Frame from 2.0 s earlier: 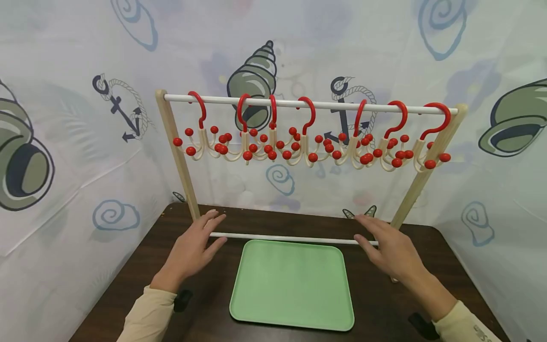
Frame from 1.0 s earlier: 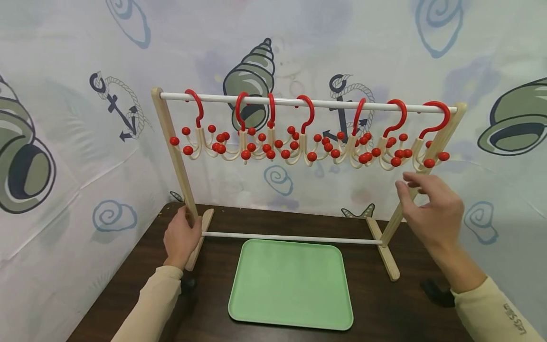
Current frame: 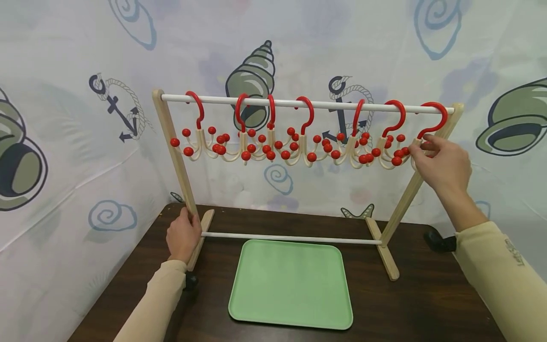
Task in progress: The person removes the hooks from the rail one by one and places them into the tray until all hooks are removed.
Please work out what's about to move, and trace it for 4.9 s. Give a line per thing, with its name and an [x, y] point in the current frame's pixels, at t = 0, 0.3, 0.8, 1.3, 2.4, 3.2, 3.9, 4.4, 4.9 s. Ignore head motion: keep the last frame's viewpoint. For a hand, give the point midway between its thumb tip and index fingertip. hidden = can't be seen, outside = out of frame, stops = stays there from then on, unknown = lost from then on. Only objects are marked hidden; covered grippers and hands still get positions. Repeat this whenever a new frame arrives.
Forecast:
red and cream multi-prong hook: [417, 143] [418, 144] [423, 139] [417, 135] [435, 156] [368, 236] [331, 254] stops
right hand: [410, 141] [413, 141] [418, 136] [412, 130] [429, 152] [361, 235] [324, 251] [319, 252] [318, 252]

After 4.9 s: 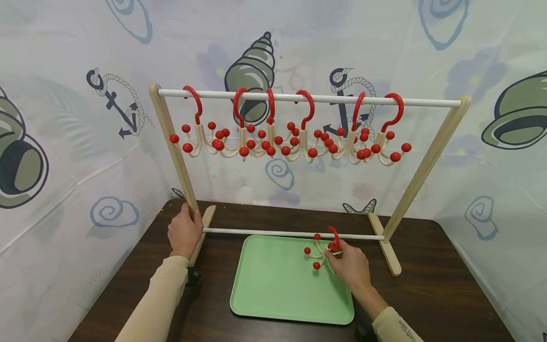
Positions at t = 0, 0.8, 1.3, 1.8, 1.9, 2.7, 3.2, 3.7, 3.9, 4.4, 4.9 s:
red and cream multi-prong hook: [381, 136] [381, 136] [381, 136] [381, 136] [381, 136] [381, 136] [380, 137] [387, 134] [392, 132] [412, 127] [421, 158]
right hand: [320, 249] [345, 244] [367, 212] [390, 154] [390, 148] [373, 134] [372, 133] [381, 129] [387, 127] [406, 122] [414, 156]

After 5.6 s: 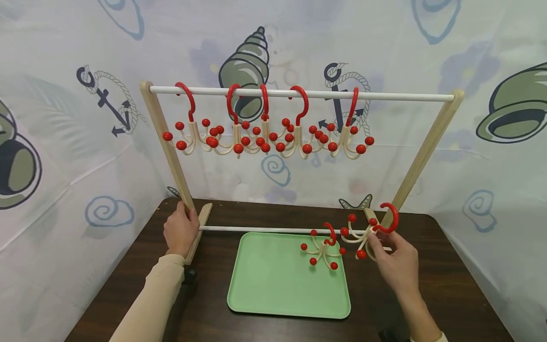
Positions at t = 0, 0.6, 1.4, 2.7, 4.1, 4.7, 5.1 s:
red and cream multi-prong hook: [369, 232] [341, 271] [329, 278] stops
right hand: [365, 232] [335, 269] [321, 275] [341, 269] [343, 129] [338, 129] [342, 130]

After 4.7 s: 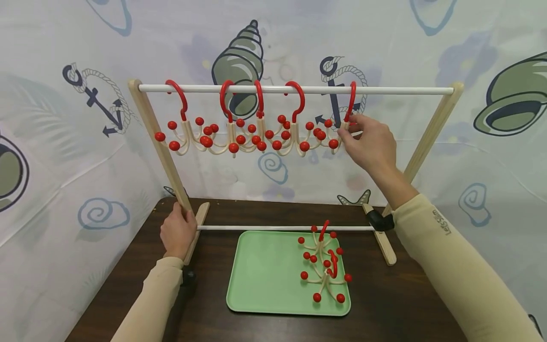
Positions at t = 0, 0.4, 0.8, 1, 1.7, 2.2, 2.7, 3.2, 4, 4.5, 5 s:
red and cream multi-prong hook: [344, 126] [348, 126] [355, 123] [359, 117] [367, 121] [349, 179] [296, 232] [283, 245] [286, 242] [292, 244] [294, 246]
right hand: [335, 125] [340, 127] [347, 122] [351, 117] [358, 120] [339, 180] [288, 231] [273, 243] [277, 237] [282, 238] [285, 240]

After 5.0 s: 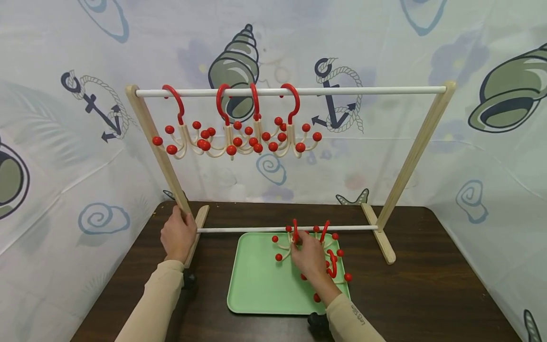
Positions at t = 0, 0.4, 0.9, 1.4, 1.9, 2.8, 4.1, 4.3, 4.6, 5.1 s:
red and cream multi-prong hook: [291, 129] [291, 129] [291, 129] [291, 129] [291, 129] [289, 129] [316, 114] [323, 127] [333, 160] [313, 239]
right hand: [284, 240] [284, 238] [282, 225] [284, 201] [297, 140] [282, 131] [308, 119] [314, 131] [324, 163] [305, 240]

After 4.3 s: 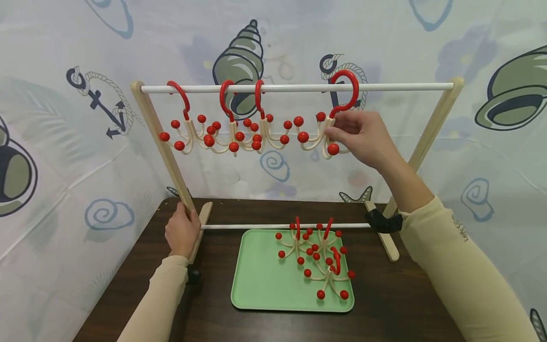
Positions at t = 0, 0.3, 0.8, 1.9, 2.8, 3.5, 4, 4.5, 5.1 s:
red and cream multi-prong hook: [328, 124] [338, 158] [317, 237] [296, 279] stops
right hand: [319, 128] [328, 161] [309, 238] [286, 280] [287, 279] [292, 271] [298, 246] [293, 173] [265, 128]

